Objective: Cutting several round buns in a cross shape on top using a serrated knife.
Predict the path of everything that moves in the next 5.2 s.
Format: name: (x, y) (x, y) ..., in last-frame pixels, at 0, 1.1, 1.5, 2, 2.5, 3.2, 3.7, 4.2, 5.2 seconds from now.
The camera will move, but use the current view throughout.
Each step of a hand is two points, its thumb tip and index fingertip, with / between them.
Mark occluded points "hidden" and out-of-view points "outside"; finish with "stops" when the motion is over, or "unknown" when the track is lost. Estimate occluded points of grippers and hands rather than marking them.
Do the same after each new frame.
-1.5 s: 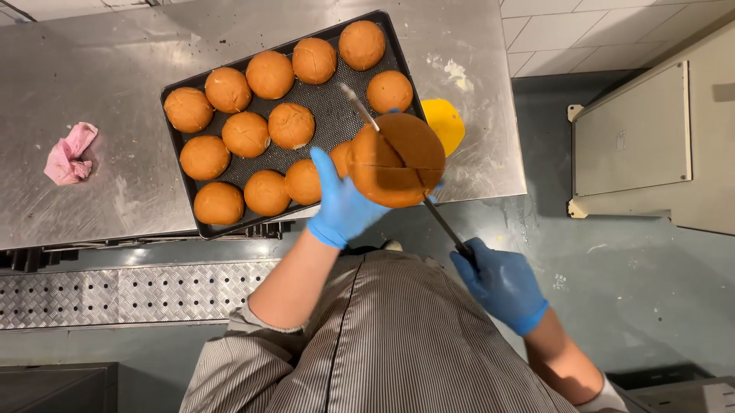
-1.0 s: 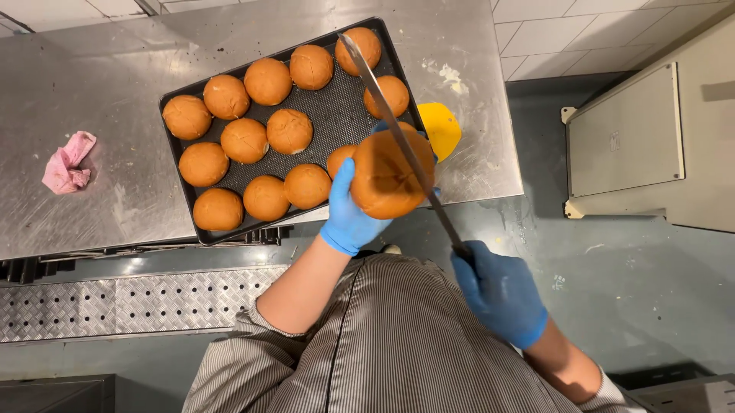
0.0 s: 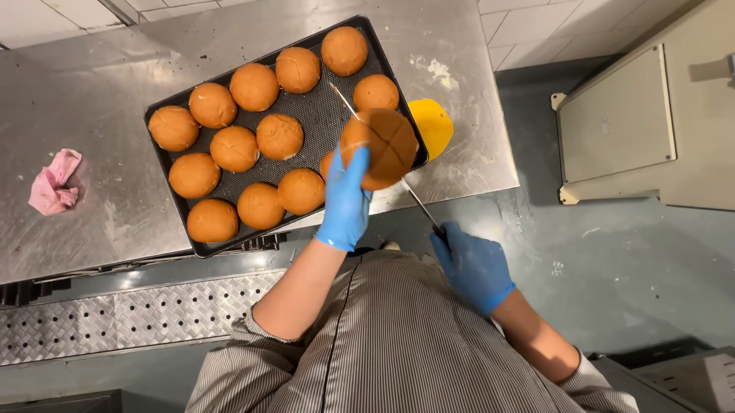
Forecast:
long serrated knife: (396, 170) (529, 165) (560, 127) (414, 144) (430, 179) (425, 172) (449, 165) (433, 141) (454, 140)
round bun: (379, 148) (337, 120) stops
round bun: (376, 94) (384, 90) (491, 171) (437, 155) (442, 164) (457, 200) (452, 184) (464, 185) (457, 175)
left hand: (353, 151)/(364, 131) (382, 129)/(363, 76) (483, 219)/(465, 120) (368, 151)/(422, 118) (385, 156)/(425, 130) (375, 189)/(435, 167) (399, 171)/(442, 158) (407, 174)/(447, 156) (396, 161)/(448, 139)
right hand: (434, 239)/(446, 237) (505, 238)/(504, 241) (507, 182)/(490, 178) (470, 248)/(478, 238) (470, 266)/(479, 261) (480, 273)/(482, 270) (493, 276)/(502, 270) (473, 261)/(486, 261) (487, 265)/(490, 255)

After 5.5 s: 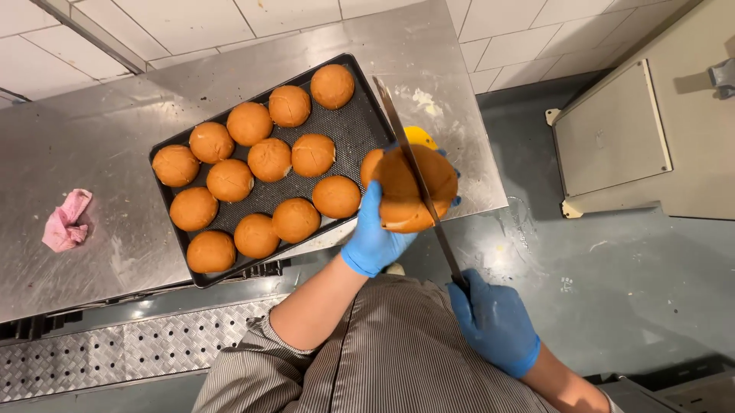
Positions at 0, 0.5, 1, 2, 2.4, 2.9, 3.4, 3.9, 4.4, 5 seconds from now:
long serrated knife: (423, 187) (412, 180) (450, 171) (501, 154) (510, 152) (419, 178) (412, 196) (409, 200) (435, 193) (417, 204)
round bun: (415, 188) (412, 179) (365, 133) (351, 125) stops
round bun: (372, 165) (372, 165) (372, 165) (407, 169) (441, 205) (427, 199) (401, 181) (407, 200) (396, 186) (403, 196)
left hand: (375, 181)/(412, 163) (373, 178)/(407, 160) (354, 127)/(345, 123) (405, 203)/(404, 150) (389, 188)/(431, 179) (378, 203)/(421, 156) (374, 179)/(409, 163) (368, 200)/(405, 168) (355, 170)/(399, 150) (363, 180)/(404, 165)
right hand: (453, 288)/(458, 281) (442, 273)/(448, 268) (473, 249)/(477, 244) (478, 234)/(481, 227) (459, 221)/(466, 221) (459, 276)/(464, 264) (452, 286)/(456, 277) (444, 289)/(447, 282) (480, 293)/(485, 287) (458, 299)/(464, 293)

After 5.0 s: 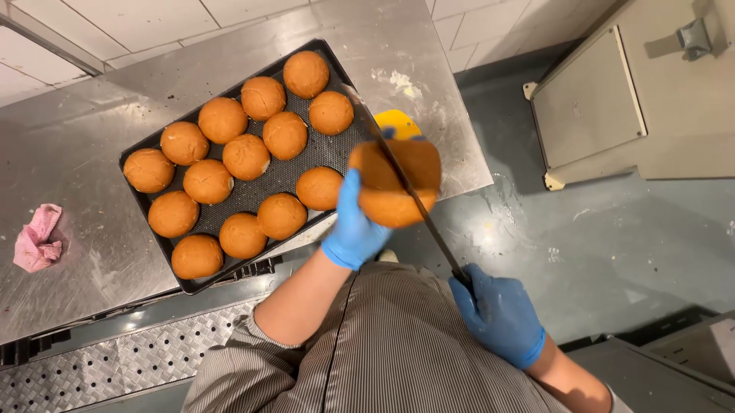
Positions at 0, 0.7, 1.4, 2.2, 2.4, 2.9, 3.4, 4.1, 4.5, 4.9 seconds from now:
long serrated knife: (409, 189) (401, 172) (412, 140) (409, 152) (402, 168) (457, 140) (485, 119) (408, 135) (391, 139) (400, 157)
round bun: (395, 182) (406, 183) (407, 172) (412, 166) (389, 155) (358, 157) stops
round bun: (319, 188) (319, 188) (319, 188) (319, 188) (319, 188) (311, 186) (400, 181) (376, 172) (406, 194) (408, 187)
left hand: (352, 168)/(394, 150) (334, 170)/(406, 154) (365, 171)/(396, 143) (369, 163)/(407, 150) (365, 162)/(377, 146) (356, 177)/(346, 152) (407, 210)/(397, 153) (322, 178)/(370, 133) (366, 198)/(405, 161) (367, 189)/(407, 164)
right hand: (455, 282)/(460, 276) (449, 257)/(461, 253) (448, 257)/(453, 250) (437, 250)/(446, 245) (430, 240)/(437, 235) (477, 229)/(480, 232) (460, 192)/(459, 184) (440, 246)/(442, 238) (439, 251)/(448, 245) (439, 255)/(450, 252)

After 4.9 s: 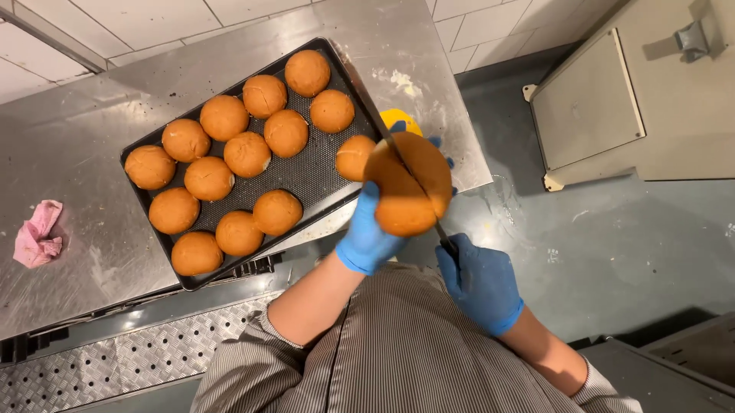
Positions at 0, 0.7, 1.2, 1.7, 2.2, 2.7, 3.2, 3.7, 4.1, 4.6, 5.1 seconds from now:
long serrated knife: (399, 155) (372, 205) (365, 182) (347, 162) (344, 182) (327, 162) (325, 162) (342, 168) (359, 200) (360, 192) (429, 151)
round bun: (408, 184) (371, 205) (358, 196) (369, 194) (348, 188) (315, 181) (343, 189) (359, 187) (341, 187) (329, 168) (332, 174)
left hand: (367, 186)/(406, 162) (314, 194)/(365, 171) (314, 206)/(350, 174) (322, 197)/(356, 171) (275, 197)/(331, 161) (257, 198)/(295, 155) (302, 206)/(327, 176) (313, 198)/(337, 173) (311, 200)/(330, 169) (299, 182)/(302, 157) (320, 212)/(292, 175)
right hand: (439, 251)/(449, 249) (439, 269)/(452, 264) (428, 262)/(436, 258) (407, 252)/(419, 249) (408, 248)/(419, 240) (407, 243)/(408, 235) (393, 246)/(399, 240) (403, 253)/(409, 246) (409, 267)/(415, 261) (401, 240)/(412, 235) (459, 221)/(460, 225)

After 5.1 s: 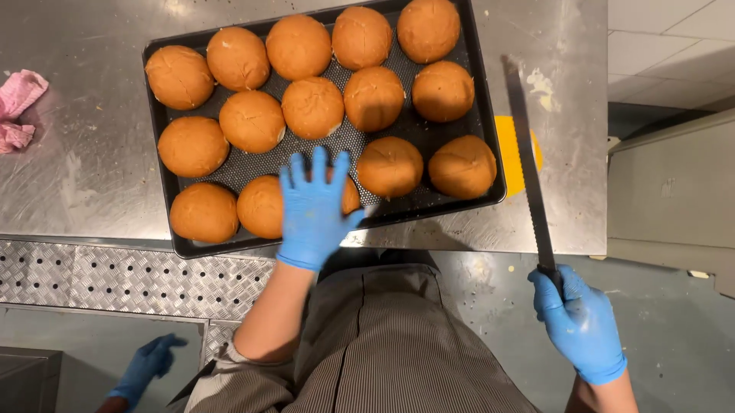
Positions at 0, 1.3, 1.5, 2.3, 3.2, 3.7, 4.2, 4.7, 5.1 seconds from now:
long serrated knife: (532, 178) (316, 109) (328, 101) (394, 60) (241, 122) (245, 160) (252, 145) (237, 166) (239, 118)
round bun: (342, 195) (272, 168) (271, 172) (247, 84) (18, 92) outside (10, 145) outside (47, 174)
round bun: (262, 206) (255, 181) (238, 184) (187, 66) (50, 57) stops
left hand: (363, 205)/(347, 145) (296, 196)/(284, 163) (286, 203)/(273, 164) (236, 82)/(237, 58) (157, 122)/(255, 103) (155, 135)/(236, 106) (173, 153)/(255, 133) (119, 125)/(211, 116) (180, 151)/(252, 133)
right hand: (539, 282)/(536, 285) (325, 154)/(332, 143) (323, 156)/(336, 152) (333, 118)/(358, 120) (286, 267)/(309, 268) (280, 289)/(302, 290) (287, 274)/(304, 275) (285, 326)/(305, 316) (275, 281)/(296, 288)

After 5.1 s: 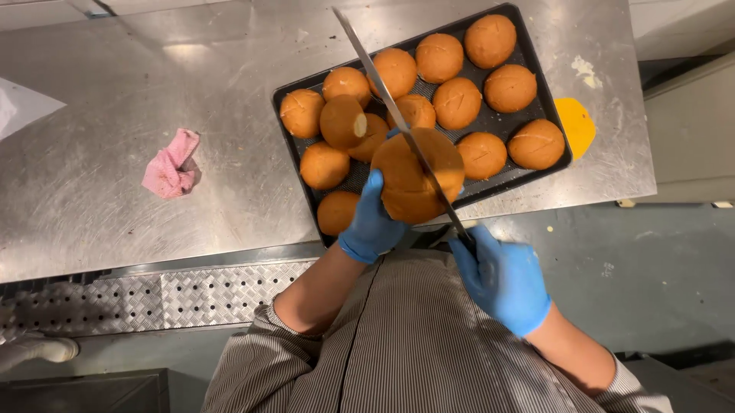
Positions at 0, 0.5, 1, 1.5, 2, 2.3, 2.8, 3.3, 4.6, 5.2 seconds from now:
long serrated knife: (410, 138) (408, 151) (412, 175) (434, 190) (413, 139) (419, 131) (408, 147) (471, 200) (466, 110) (401, 134)
round bun: (417, 174) (410, 157) (413, 173) (375, 153) (408, 157) (430, 171) (404, 146) (416, 161) (444, 167) hidden
round bun: (343, 122) (343, 122) (343, 122) (343, 122) (343, 122) (343, 122) (343, 122) (343, 122) (397, 167) (412, 181)
left hand: (370, 167)/(405, 148) (360, 148)/(404, 131) (347, 154)/(407, 136) (330, 146)/(374, 125) (361, 149)/(396, 124) (386, 163)/(421, 146) (360, 140)/(404, 121) (409, 160)/(398, 148) (362, 184)/(399, 145) (377, 195)/(419, 170)
right hand: (453, 246)/(469, 249) (449, 247)/(459, 244) (461, 251)/(475, 248) (506, 270)/(517, 265) (454, 243)/(464, 242) (449, 240)/(461, 241) (445, 242)/(456, 240) (482, 242)/(490, 242) (443, 197)/(440, 191) (439, 239)/(451, 235)

